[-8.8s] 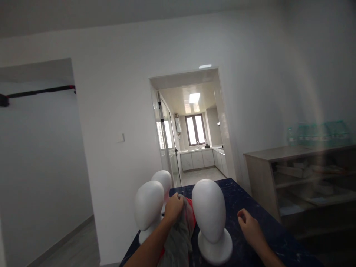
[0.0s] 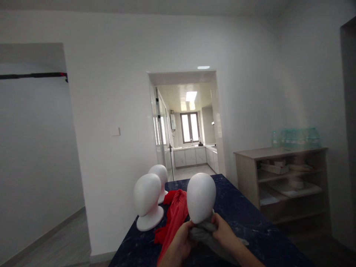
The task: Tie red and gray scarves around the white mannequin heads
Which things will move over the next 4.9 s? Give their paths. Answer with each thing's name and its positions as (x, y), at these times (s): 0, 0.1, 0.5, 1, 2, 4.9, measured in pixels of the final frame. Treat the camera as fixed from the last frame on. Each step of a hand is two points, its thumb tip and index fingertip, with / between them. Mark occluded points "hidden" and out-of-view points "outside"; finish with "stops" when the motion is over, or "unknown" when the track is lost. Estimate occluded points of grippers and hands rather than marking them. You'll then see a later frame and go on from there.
gray scarf: (204, 234) (203, 235) (203, 235) (195, 239) (186, 245) hidden
left hand: (198, 222)/(199, 224) (199, 227)/(198, 224) (190, 232)/(191, 225) (186, 234)/(189, 230) (172, 240)/(178, 248) unknown
right hand: (214, 235)/(212, 225) (216, 234)/(213, 225) stops

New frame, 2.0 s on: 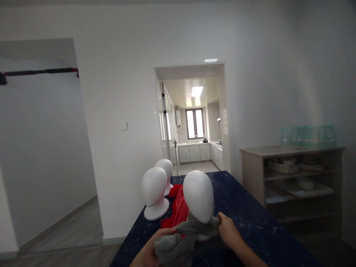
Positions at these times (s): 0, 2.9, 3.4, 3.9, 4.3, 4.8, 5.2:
gray scarf: (190, 235) hidden hidden hidden (228, 186) stops
white mannequin head: (199, 200) hidden hidden hidden (224, 169) stops
white mannequin head: (155, 192) (155, 192) (155, 192) (155, 192) (155, 192) (152, 192) (154, 183)

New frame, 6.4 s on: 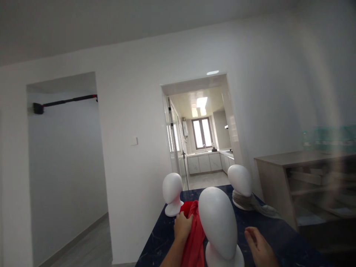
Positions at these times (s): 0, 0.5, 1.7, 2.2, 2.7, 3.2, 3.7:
coral red scarf: (194, 237) (189, 232) (184, 246) (202, 254) (231, 220) (233, 209) (230, 208)
left hand: (193, 214)/(188, 213) (186, 205)/(187, 204) (161, 265)/(177, 236) (159, 237)/(154, 241) (231, 257)/(232, 224) (233, 229)/(232, 245) (226, 222)/(227, 210)
right hand: (247, 230)/(245, 232) (248, 228)/(247, 233) (203, 240)/(195, 238) outside (237, 226)/(226, 220) (247, 227)/(239, 223) unknown

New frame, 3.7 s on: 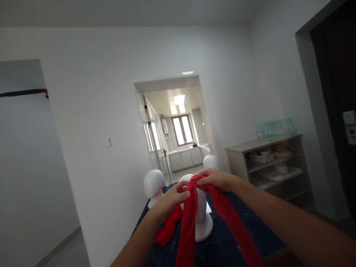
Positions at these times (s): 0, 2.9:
coral red scarf: (196, 184) (195, 229)
left hand: (192, 193)/(195, 186) (200, 230)/(201, 228)

